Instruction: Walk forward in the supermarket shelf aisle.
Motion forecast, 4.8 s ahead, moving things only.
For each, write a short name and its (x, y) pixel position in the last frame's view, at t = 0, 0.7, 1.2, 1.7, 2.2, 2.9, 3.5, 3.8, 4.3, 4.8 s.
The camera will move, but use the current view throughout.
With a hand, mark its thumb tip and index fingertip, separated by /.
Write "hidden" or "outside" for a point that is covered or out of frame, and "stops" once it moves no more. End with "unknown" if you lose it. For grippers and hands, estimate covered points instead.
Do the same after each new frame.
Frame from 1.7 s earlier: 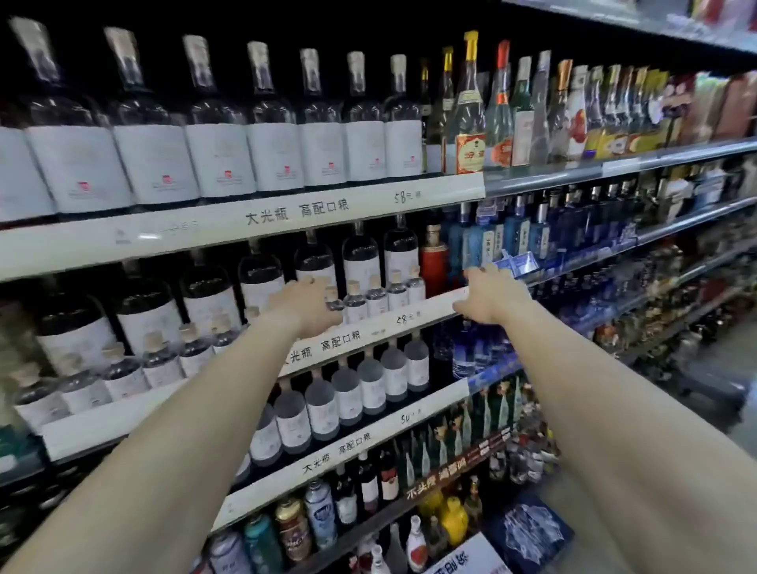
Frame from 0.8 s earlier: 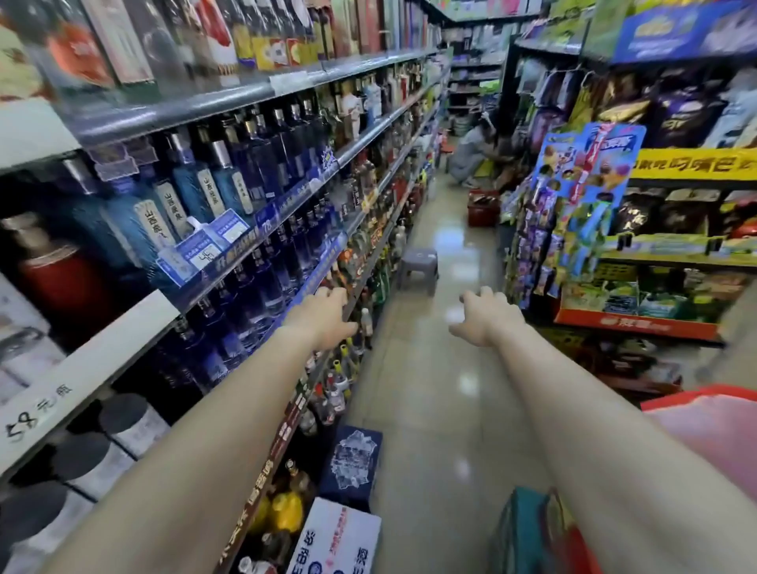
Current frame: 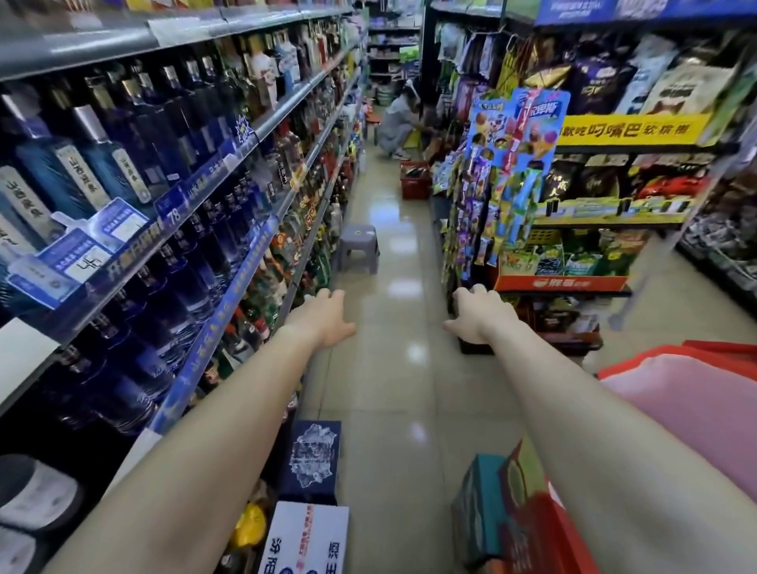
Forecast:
left hand: (355, 324)/(340, 296) (341, 221)/(333, 208) (361, 181)/(354, 173) (370, 152)/(364, 148) (376, 129)/(372, 126) (400, 112)/(397, 110) (412, 105)/(411, 105) (421, 107)/(422, 106) (438, 111)/(442, 111) (440, 122)/(449, 124)
right hand: (443, 323)/(460, 301) (393, 217)/(404, 206) (402, 181)/(410, 175) (406, 149)/(413, 147) (406, 126)/(412, 126) (424, 112)/(429, 113) (430, 107)/(436, 108) (437, 109)/(443, 111) (445, 114)/(454, 117) (441, 127)/(447, 131)

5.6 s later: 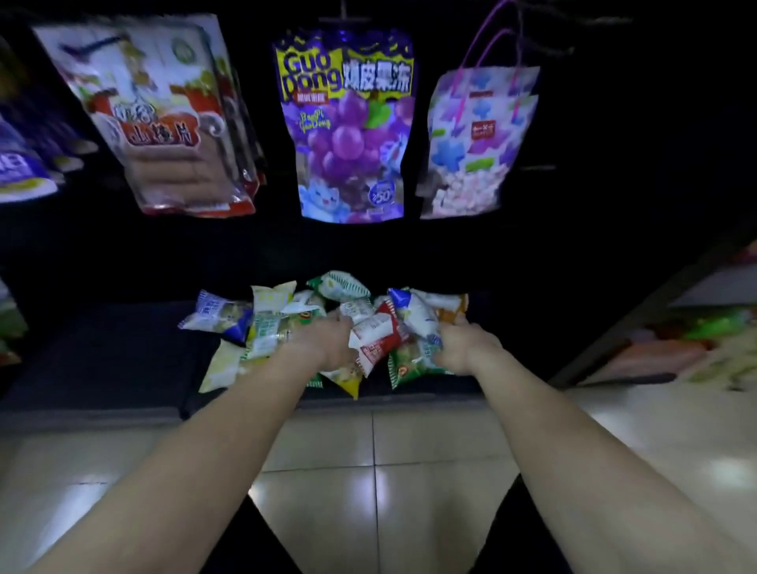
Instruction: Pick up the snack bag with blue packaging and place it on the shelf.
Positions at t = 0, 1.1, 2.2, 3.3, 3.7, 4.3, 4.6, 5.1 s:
blue and white snack bag: (414, 314) (414, 312) (458, 366) (461, 357) (459, 351) (498, 289) (491, 286) (484, 277)
left hand: (356, 349)/(348, 315) (388, 340)/(384, 313) (437, 362)/(438, 309) (455, 352)/(456, 309) (454, 352)/(448, 317) (494, 289)/(487, 266) (487, 283)/(484, 264) (455, 294)/(457, 271)
right hand: (428, 351)/(435, 326) (421, 343)/(432, 317) (473, 341)/(473, 336) (472, 355)/(472, 317) (482, 348)/(490, 313) (500, 345)/(504, 337) (497, 351)/(501, 344) (481, 339)/(485, 332)

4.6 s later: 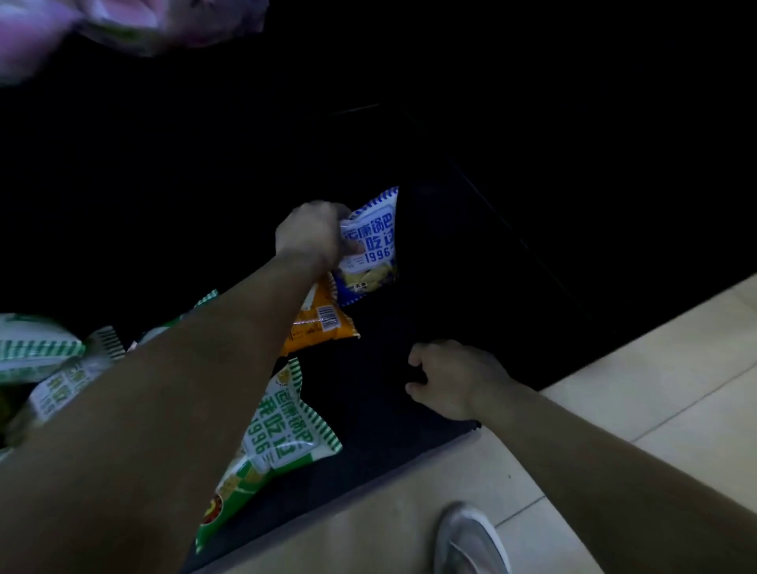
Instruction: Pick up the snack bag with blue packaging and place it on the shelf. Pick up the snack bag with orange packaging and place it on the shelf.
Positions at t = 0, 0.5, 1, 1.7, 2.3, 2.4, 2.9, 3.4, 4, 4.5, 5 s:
blue and white snack bag: (367, 249) (343, 230) stops
orange and white snack bag: (317, 320) (317, 320) (317, 320) (275, 303) (267, 312) (266, 312) (296, 298) (315, 309) (384, 277) (368, 272) (368, 272)
left hand: (358, 244)/(344, 208) (289, 289)/(282, 237) (194, 362)/(179, 312) (179, 346)/(165, 306) (205, 344)/(191, 304) (205, 343)/(190, 304) (230, 346)/(200, 262) (307, 328)/(273, 262) (385, 279)/(363, 233) (288, 320)/(271, 249) (154, 454)/(152, 373)
right hand: (406, 380)/(412, 356) (368, 368)/(375, 344) (319, 352)/(336, 299) (300, 292)/(327, 305) (278, 336)/(307, 289) (273, 335)/(306, 288) (333, 334)/(336, 288) (363, 364)/(374, 308) (402, 376)/(408, 342) (347, 371)/(355, 336) (262, 446)/(310, 398)

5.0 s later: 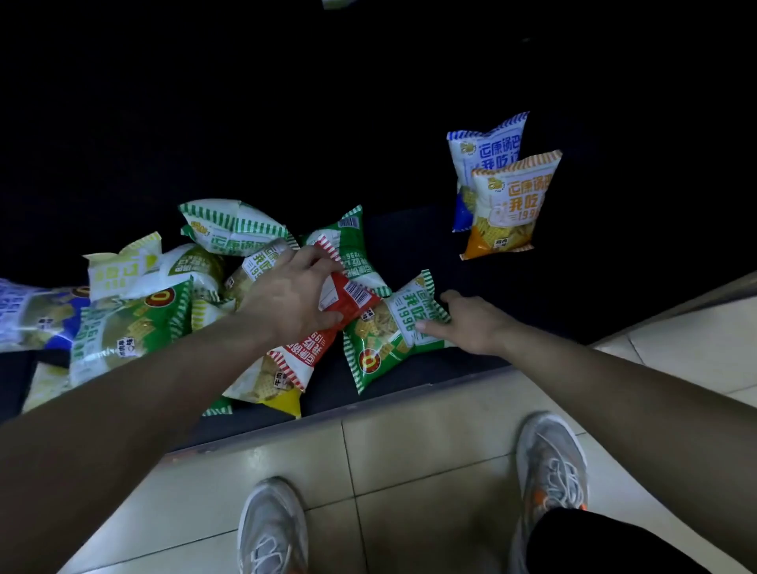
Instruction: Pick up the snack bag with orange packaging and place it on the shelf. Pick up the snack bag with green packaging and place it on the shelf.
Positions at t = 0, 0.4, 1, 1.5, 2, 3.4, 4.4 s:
green and white snack bag: (394, 330) (403, 323) (458, 276) (442, 275) (485, 284) (542, 242) (542, 242)
red and white snack bag: (325, 322) (325, 322) (325, 322) (325, 322) (325, 322) (325, 322) (380, 324)
left hand: (345, 312)/(340, 256) (346, 314)/(344, 258) (394, 286)/(375, 228) (437, 265)/(415, 210) (477, 284)/(462, 222) (357, 298)/(338, 247) (358, 311)/(353, 265)
right hand: (414, 324)/(440, 300) (397, 324)/(429, 304) (468, 297)/(471, 233) (461, 263)/(469, 202) (494, 293)/(504, 239) (429, 327)/(436, 297) (385, 331)/(384, 277)

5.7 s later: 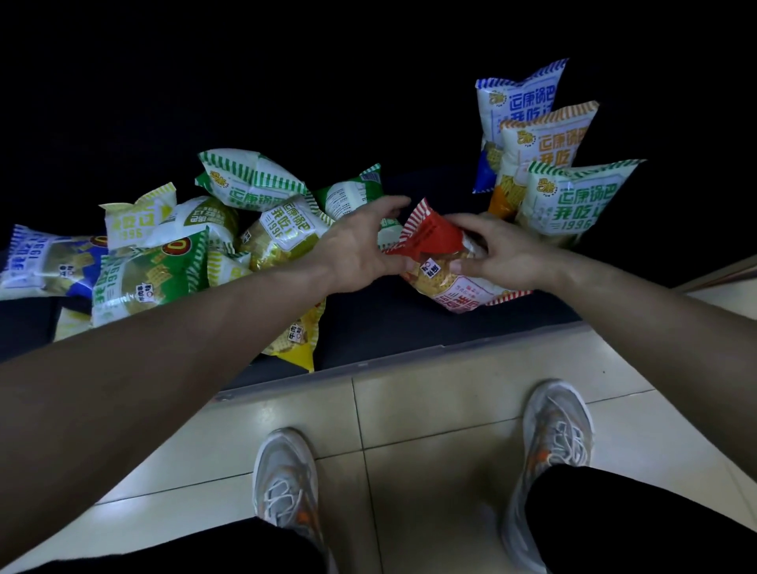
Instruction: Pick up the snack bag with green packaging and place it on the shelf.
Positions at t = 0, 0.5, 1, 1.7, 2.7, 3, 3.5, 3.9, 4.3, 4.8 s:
red and white snack bag: (450, 263) (436, 277) (426, 271) (452, 275) (607, 261) (611, 262) (586, 264) stops
green and white snack bag: (358, 199) (358, 199) (358, 199) (358, 199) (358, 199) (358, 199) (358, 199) (358, 199) (353, 218) (378, 186)
left hand: (415, 262)/(405, 194) (401, 261)/(395, 242) (424, 275)/(419, 233) (443, 276)/(440, 228) (615, 259)/(589, 218) (618, 260)/(592, 203) (410, 249)/(384, 180) (259, 273)/(236, 217) (276, 259)/(256, 209) (282, 245)/(259, 182)
right hand: (447, 262)/(437, 215) (468, 281)/(475, 236) (430, 256)/(439, 204) (469, 276)/(475, 236) (599, 339)/(599, 320) (578, 332)/(581, 316) (513, 252)/(525, 225) (386, 259)/(396, 228) (374, 253)/(378, 202) (393, 168)/(412, 150)

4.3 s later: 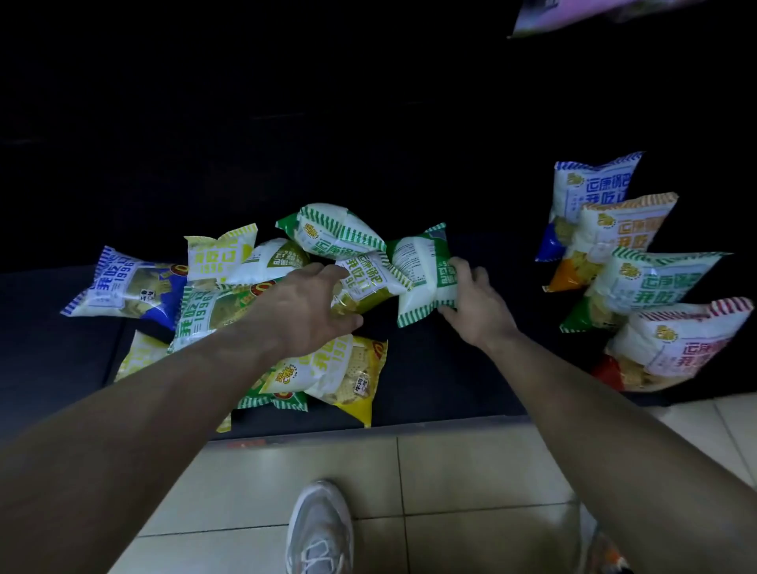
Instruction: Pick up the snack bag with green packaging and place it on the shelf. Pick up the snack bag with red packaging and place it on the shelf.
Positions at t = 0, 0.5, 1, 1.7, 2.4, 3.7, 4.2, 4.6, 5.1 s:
green and white snack bag: (423, 275) (474, 257) (547, 385) (524, 252) (523, 209) (512, 204) (512, 204) (512, 204) hidden
green and white snack bag: (331, 231) (331, 231) (331, 231) (331, 231) (331, 231) (331, 231) (319, 232) (328, 195) (566, 307)
left hand: (363, 313)/(344, 262) (386, 307)/(365, 243) (549, 388)/(538, 284) (532, 237)/(509, 194) (515, 196)/(506, 168) (295, 318)/(285, 268) (268, 290)/(257, 247) (289, 270)/(272, 222) (503, 301)/(430, 99)
right hand: (441, 311)/(450, 262) (499, 246)/(511, 228) (621, 327)/(609, 331) (670, 265)/(679, 214) (631, 259)/(641, 217) (448, 264)/(457, 211) (327, 264)/(345, 209) (328, 222)/(350, 168) (616, 354)/(617, 195)

